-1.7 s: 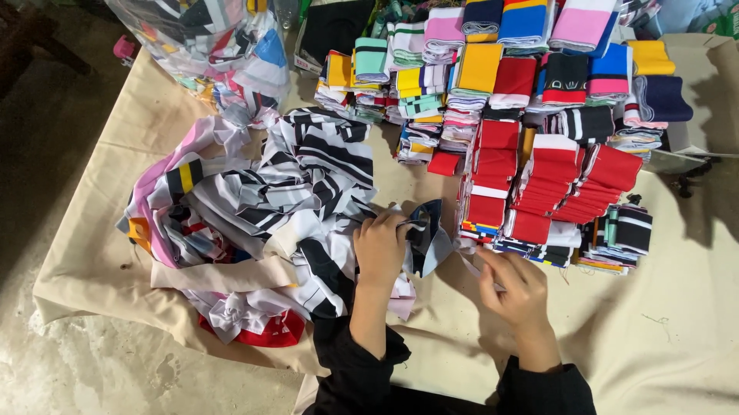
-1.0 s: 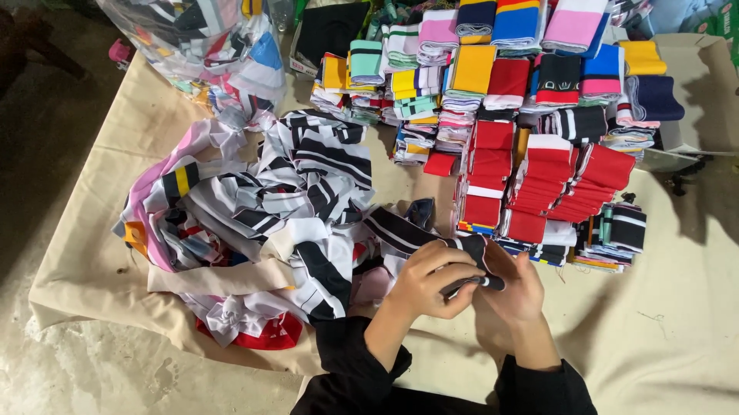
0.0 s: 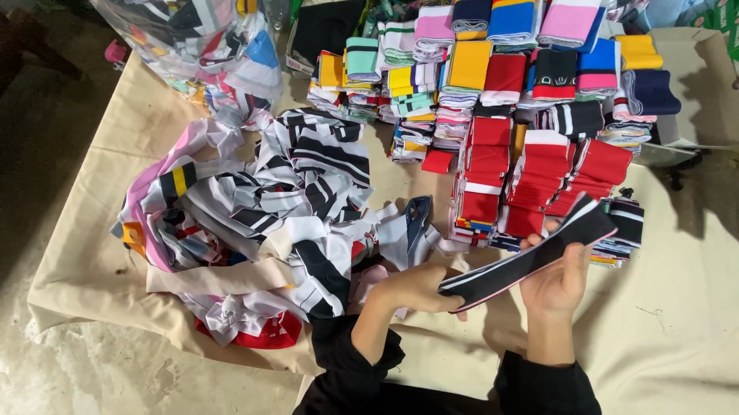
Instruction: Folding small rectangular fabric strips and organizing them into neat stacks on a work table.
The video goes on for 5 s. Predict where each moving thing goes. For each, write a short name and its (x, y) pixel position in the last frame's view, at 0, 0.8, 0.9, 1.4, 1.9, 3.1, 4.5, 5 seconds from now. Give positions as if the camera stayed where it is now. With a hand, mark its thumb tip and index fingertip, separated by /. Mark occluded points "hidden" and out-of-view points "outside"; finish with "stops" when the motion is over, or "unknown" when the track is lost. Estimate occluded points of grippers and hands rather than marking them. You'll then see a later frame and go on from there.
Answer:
black strip with white stripes and pink edge: (525, 263) (519, 268) (517, 269) (474, 286) (493, 282) (480, 286) (435, 249) (439, 246)
left hand: (464, 310)/(445, 310) (455, 286)/(459, 275) (452, 279)/(456, 278) (468, 274)/(467, 253) (470, 269)/(449, 251) (474, 256)/(476, 253) (354, 211)/(365, 201) (366, 212)/(354, 196)
right hand: (577, 245)/(573, 227) (588, 261)/(560, 243) (600, 263)/(554, 246) (467, 279)/(473, 248) (500, 266)/(500, 259) (476, 254)/(476, 245) (508, 253)/(523, 287) (508, 254)/(531, 290)

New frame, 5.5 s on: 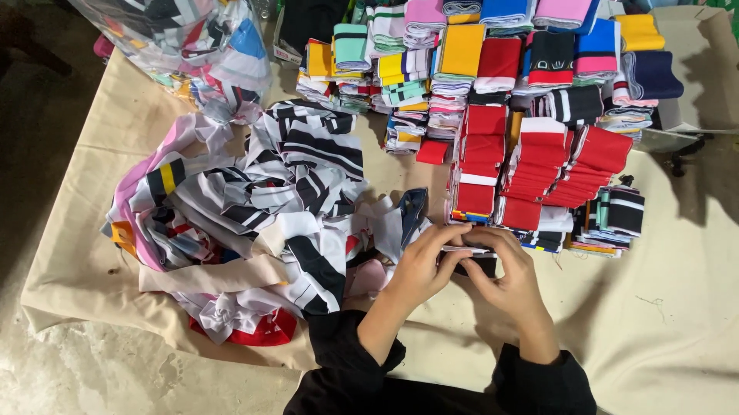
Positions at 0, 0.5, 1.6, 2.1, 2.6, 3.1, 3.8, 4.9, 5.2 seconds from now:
black strip with white stripes and pink edge: (473, 259) (468, 250) (477, 258) (474, 254) (464, 254) (480, 264) (474, 264) (479, 256) (477, 283)
left hand: (473, 249)/(472, 226) (452, 235)/(441, 207) (470, 242)/(473, 230) (470, 239)/(479, 230) (452, 235)/(468, 234) (477, 260)/(483, 244) (464, 249)/(487, 239) (479, 255)/(474, 237) (473, 257)/(485, 251)
right hand: (465, 256)/(467, 236) (483, 252)/(476, 250) (496, 252)/(482, 254) (493, 249)/(479, 247) (478, 264)/(477, 235) (488, 261)/(494, 258) (504, 258)/(488, 261) (499, 253)/(491, 247) (499, 255)/(492, 250)

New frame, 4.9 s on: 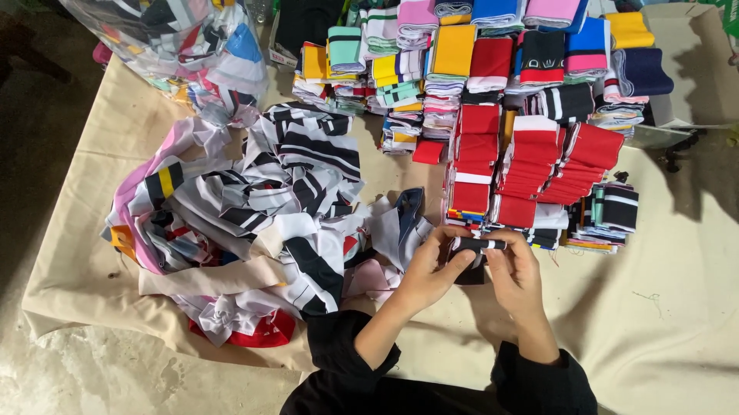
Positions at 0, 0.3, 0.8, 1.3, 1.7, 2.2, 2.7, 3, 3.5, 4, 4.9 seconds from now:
black strip with white stripes and pink edge: (473, 254) (471, 280) (461, 269) (462, 264) (456, 267) (460, 255) (459, 256) (465, 250) (469, 253) (458, 249) (467, 253)
left hand: (473, 253)/(468, 235) (467, 255)/(479, 249) (456, 235)/(463, 224) (450, 228)/(462, 218) (453, 233)/(462, 231) (451, 236)/(464, 228) (449, 235)/(465, 228) (465, 249)/(459, 220) (443, 232)/(462, 224) (450, 240)/(460, 228) (441, 227)/(457, 231)
right hand: (494, 251)/(486, 245) (493, 253)/(487, 248) (487, 247)/(475, 235) (492, 243)/(482, 237) (491, 242)/(478, 228) (473, 254)/(471, 236) (470, 255)/(467, 240) (479, 247)/(477, 239) (495, 243)/(478, 243) (482, 249)/(473, 219) (489, 247)/(475, 245)

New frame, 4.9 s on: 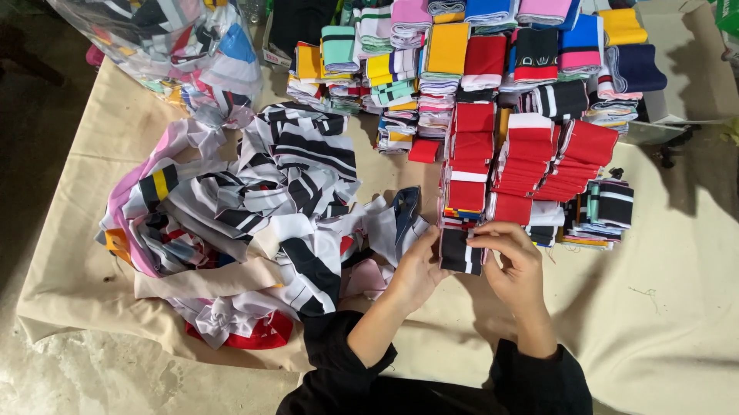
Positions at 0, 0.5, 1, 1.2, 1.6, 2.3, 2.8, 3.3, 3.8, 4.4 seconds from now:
black strip with white stripes and pink edge: (462, 250) (453, 239) (458, 240) (460, 243) (455, 243) (576, 222) (548, 213) stops
left hand: (436, 225)/(452, 229) (451, 231)/(456, 220) (459, 246)/(454, 221) (438, 238)/(448, 214) (453, 242)/(439, 207) (441, 238)/(442, 217) (439, 236)/(440, 219) (439, 239)/(439, 216) stops
right hand: (484, 244)/(470, 242) (479, 253)/(476, 221) (474, 246)/(474, 237) (478, 245)/(473, 239) (478, 254)/(476, 226) (591, 233)/(596, 227) (557, 215)/(561, 208) (553, 213)/(566, 214) (538, 221)/(546, 202) (538, 234)/(535, 207)

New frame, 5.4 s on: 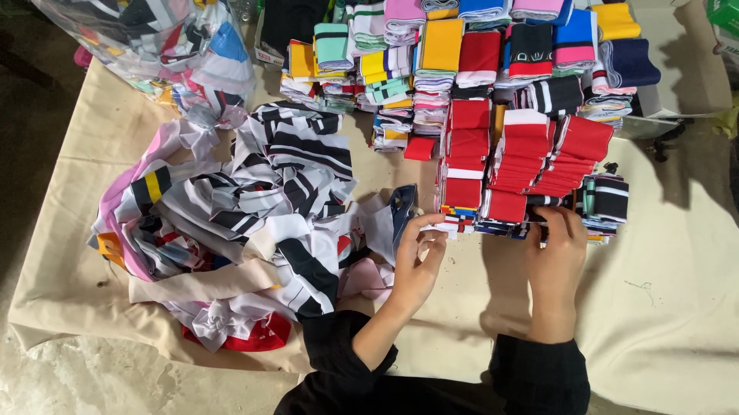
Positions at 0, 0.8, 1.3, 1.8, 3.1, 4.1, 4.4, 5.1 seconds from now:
wide white strip with black stripes: hidden hidden hidden hidden hidden (300, 197) (300, 197) (358, 222)
gray and navy fabric strip: (394, 216) (394, 216) (394, 216) (394, 216) (397, 229) (372, 229) stops
left hand: (440, 242)/(442, 218) (440, 242)/(442, 217) (443, 237)/(443, 220) (432, 233)/(433, 217) (402, 212)/(395, 199) (365, 220)/(343, 205) (346, 217)/(311, 202) (449, 248)/(464, 247)
right hand: (539, 228)/(538, 211) (545, 231)/(538, 209) (550, 228)/(541, 212) (589, 261)/(572, 245) (440, 254)/(434, 236) (416, 262)/(413, 260) (417, 263)/(415, 261) (432, 278)/(430, 253)

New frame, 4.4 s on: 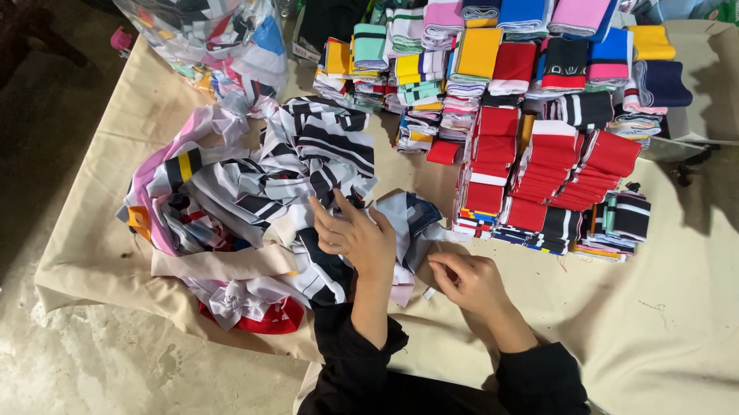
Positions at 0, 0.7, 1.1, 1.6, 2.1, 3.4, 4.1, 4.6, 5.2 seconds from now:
wide white strip with black stripes: (326, 188) (380, 216) (402, 231) (442, 232) (504, 251) (473, 250) (480, 260) (475, 260) (510, 277)
left hand: (367, 212)/(335, 194) (469, 249)/(484, 248) (476, 269)/(482, 270) (394, 206)/(381, 213) (370, 212)/(358, 201) (468, 249)/(462, 269) (480, 259)/(488, 254) (471, 249)/(480, 243) (504, 264)/(514, 250)
right hand: (434, 262)/(432, 260) (446, 279)/(447, 254) (500, 256)/(497, 240) (556, 252)/(543, 245) (615, 267)/(675, 256) (490, 258)/(483, 249) (497, 244)/(498, 246) (489, 247)/(501, 222) (540, 263)/(532, 267)

